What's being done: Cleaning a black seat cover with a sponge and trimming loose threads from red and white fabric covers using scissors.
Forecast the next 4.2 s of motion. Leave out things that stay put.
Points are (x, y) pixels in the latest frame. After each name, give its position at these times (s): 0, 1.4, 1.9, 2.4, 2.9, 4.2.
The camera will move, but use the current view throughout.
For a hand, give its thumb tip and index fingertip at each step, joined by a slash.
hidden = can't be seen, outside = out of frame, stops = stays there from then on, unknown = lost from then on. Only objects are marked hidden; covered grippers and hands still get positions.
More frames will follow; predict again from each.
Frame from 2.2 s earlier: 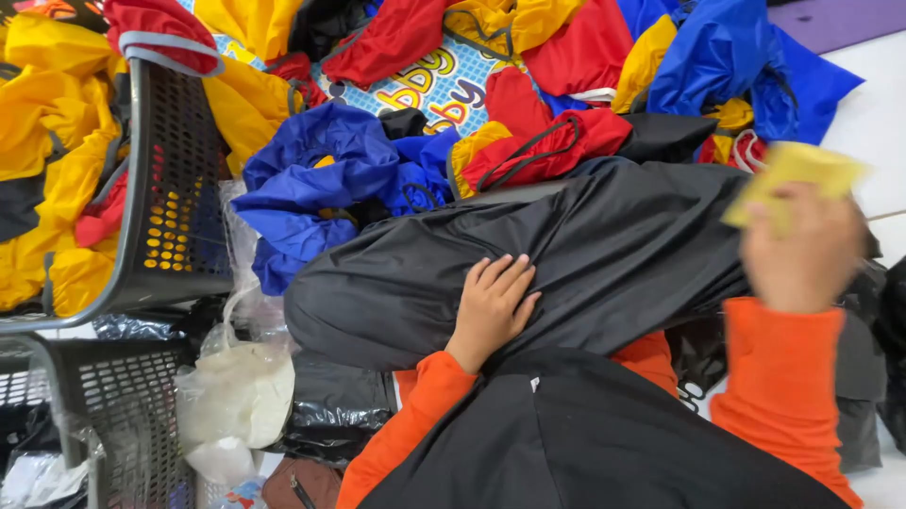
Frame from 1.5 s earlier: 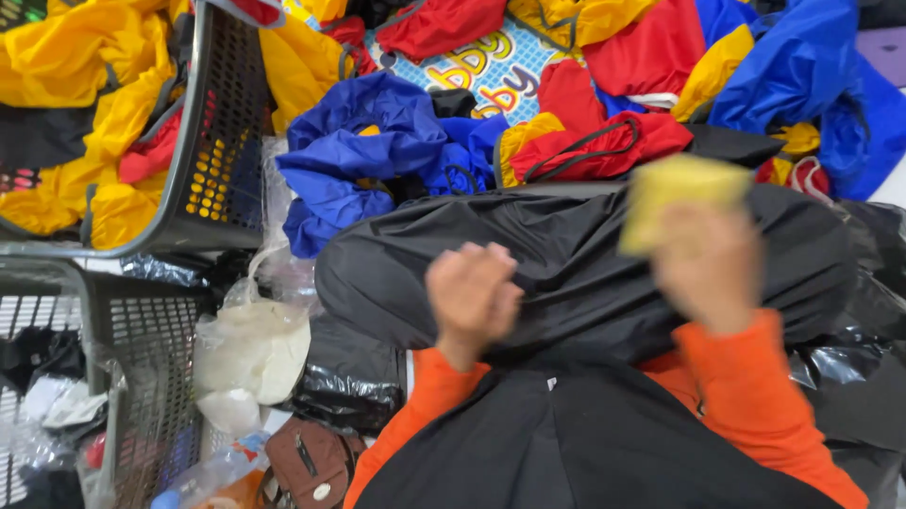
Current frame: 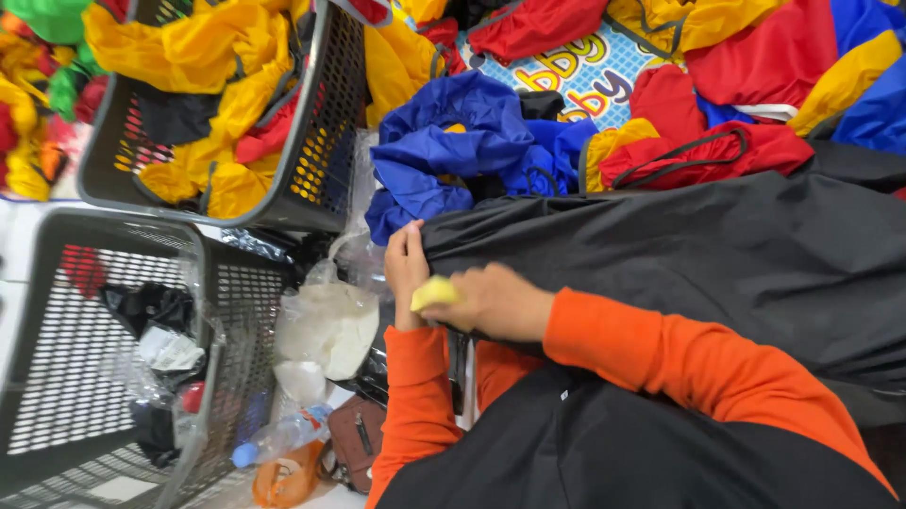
yellow sponge: (436, 294) (765, 297) (652, 321) (900, 251) outside outside
black fabric seat cover: (665, 269) (683, 278) (677, 277) (656, 285) (654, 278) (652, 293)
right hand: (448, 310)/(427, 309) (767, 310)/(781, 320) (650, 354)/(638, 324) (857, 275)/(877, 255) outside outside

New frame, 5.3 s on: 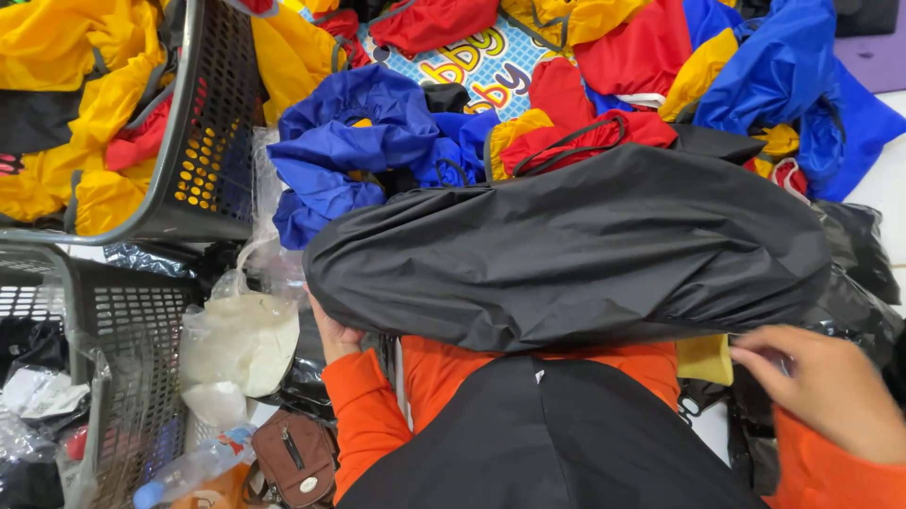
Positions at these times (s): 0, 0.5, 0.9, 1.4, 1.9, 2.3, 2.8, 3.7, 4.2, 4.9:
black fabric seat cover: (566, 254) (557, 255) (559, 247) (570, 237) (594, 233) (576, 248) (596, 201) (594, 256) (601, 254) (599, 227)
left hand: (319, 283)/(342, 279) (261, 271)/(278, 269) (272, 243)/(281, 241) (305, 172)/(316, 164) (334, 294)/(338, 251) (347, 306)/(338, 273) (342, 267)/(333, 239) (570, 346)/(570, 341) (569, 304)/(573, 296) (546, 279)/(547, 253)
right hand: (745, 361)/(746, 351) (542, 315)/(529, 314) (543, 292)/(531, 286) (540, 287)/(530, 286) (589, 295)/(589, 272) (865, 272)/(880, 248) outside (610, 308)/(602, 304) (615, 287)/(601, 282) (649, 223)/(636, 220)

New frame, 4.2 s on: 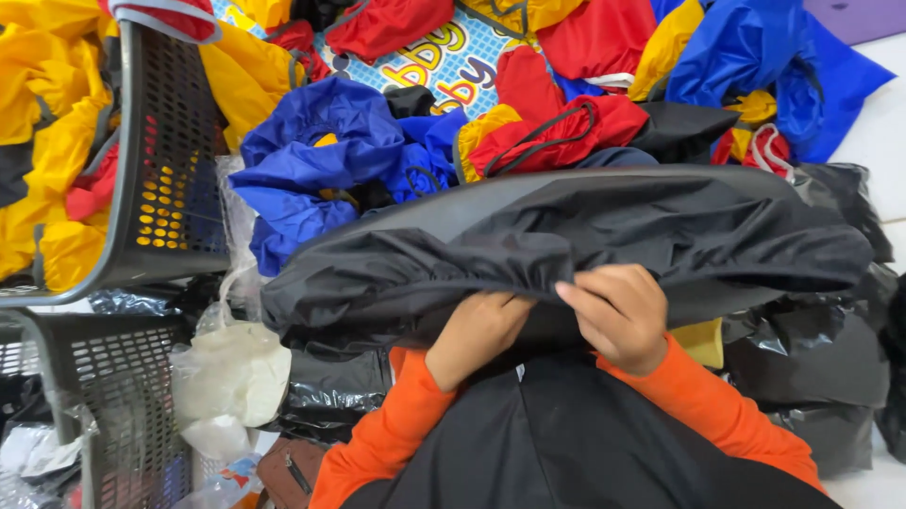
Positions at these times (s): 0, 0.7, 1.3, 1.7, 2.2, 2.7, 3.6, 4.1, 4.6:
yellow sponge: (699, 342) (699, 342) (699, 342) (699, 342) (699, 342) (699, 342) (699, 342) (690, 343) (652, 310)
black fabric seat cover: (559, 254) (556, 226) (547, 233) (546, 227) (496, 230) (531, 254) (546, 264) (538, 261) (539, 256)
left hand: (532, 309)/(535, 301) (511, 283)/(509, 257) (490, 295)/(495, 286) (396, 334)/(412, 304) (281, 323)/(186, 275) (346, 343)/(339, 341) (530, 317)/(507, 301) (564, 305)/(558, 249) (534, 308)/(535, 288)
right hand: (570, 290)/(555, 288) (596, 223)/(584, 221) (582, 246)/(591, 249) (745, 244)/(740, 234) (836, 233)/(865, 178) (752, 352)/(748, 299) (778, 338)/(788, 311) (700, 345)/(701, 307) unknown

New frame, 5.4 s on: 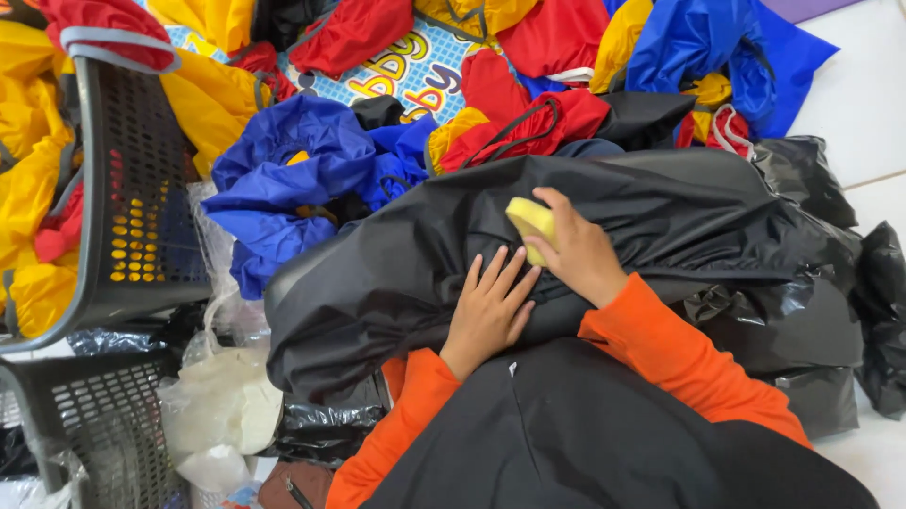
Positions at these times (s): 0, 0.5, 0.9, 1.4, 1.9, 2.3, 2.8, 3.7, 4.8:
yellow sponge: (532, 226) (638, 191) (653, 136) (769, 177) (419, 253) (517, 166) (650, 132) (619, 271) (584, 334)
black fabric seat cover: (510, 247) (506, 259) (509, 259) (515, 265) (527, 258) (534, 245) (521, 254) (514, 265) (513, 250)
left hand: (529, 304)/(539, 268) (539, 312)/(530, 283) (532, 296)/(517, 288) (531, 295)/(516, 261) (440, 296)/(384, 242) (456, 299)/(394, 239) (455, 307)/(400, 250) (533, 303)/(542, 269) (271, 358)/(210, 357)
right hand: (537, 235)/(546, 187) (628, 207)/(664, 163) (628, 145)/(671, 96) (749, 166)/(796, 152) (438, 259)/(419, 234) (523, 184)/(522, 147) (640, 152)/(649, 104) (643, 269)/(641, 233) (777, 236)/(805, 216)

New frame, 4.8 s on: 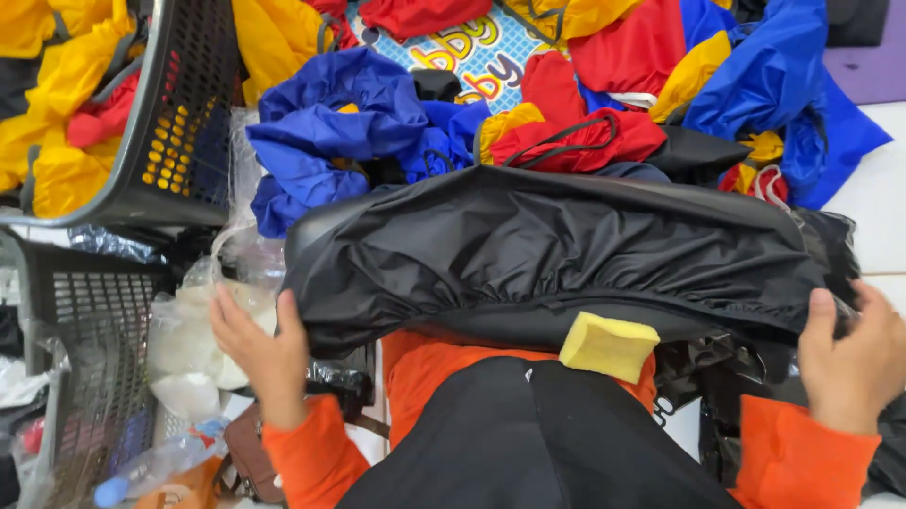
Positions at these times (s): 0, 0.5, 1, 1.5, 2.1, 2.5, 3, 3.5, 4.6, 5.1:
black fabric seat cover: (545, 252) (542, 255) (565, 243) (575, 247) (520, 233) (505, 241) (524, 235) (567, 229) (570, 225) (574, 231)
left hand: (291, 299)/(232, 284) (296, 322)/(231, 281) (476, 289)/(421, 215) (651, 326)/(735, 223) (367, 279)/(300, 231) (333, 325)/(284, 280) (363, 250)/(330, 248) (582, 281)/(577, 247) (560, 293)/(569, 269) (458, 169)/(457, 168)
right hand: (816, 299)/(849, 287) (800, 301)/(852, 280) (785, 305)/(870, 295) (824, 324)/(871, 304) (583, 303)/(582, 257) (583, 272)/(602, 220) (567, 272)/(594, 216) (575, 281)/(589, 217) (553, 300)/(542, 251) (528, 303)/(508, 275)

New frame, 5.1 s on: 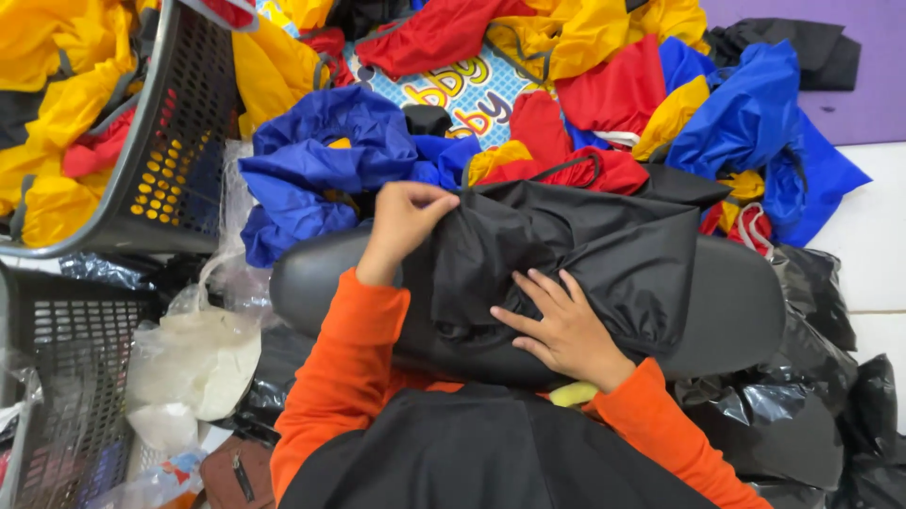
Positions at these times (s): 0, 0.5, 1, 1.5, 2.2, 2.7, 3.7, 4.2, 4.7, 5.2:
yellow sponge: (573, 394) (573, 394) (573, 394) (573, 394) (573, 394) (573, 394) (573, 394) (573, 394) (599, 397) (473, 297)
black fabric seat cover: (563, 266) (564, 257) (559, 259) (547, 251) (532, 290) (517, 276) (521, 315) (519, 291) (535, 274) (532, 269)
left hand: (449, 204)/(449, 203) (527, 301)/(528, 274) (576, 342)/(580, 301) (566, 330)/(572, 285) (492, 377)/(503, 335) (488, 341)/(450, 305) (459, 359)/(458, 314) (520, 338)/(495, 264) (497, 312)/(469, 254) (497, 336)/(463, 264)
right hand: (514, 339)/(495, 310) (522, 332)/(511, 307) (698, 326)/(733, 293) (628, 358)/(631, 323) (639, 378)/(621, 355) (580, 269)/(580, 287) (606, 338)/(596, 334) (572, 265)/(575, 263) (609, 418)/(605, 374) (468, 311)/(452, 296)

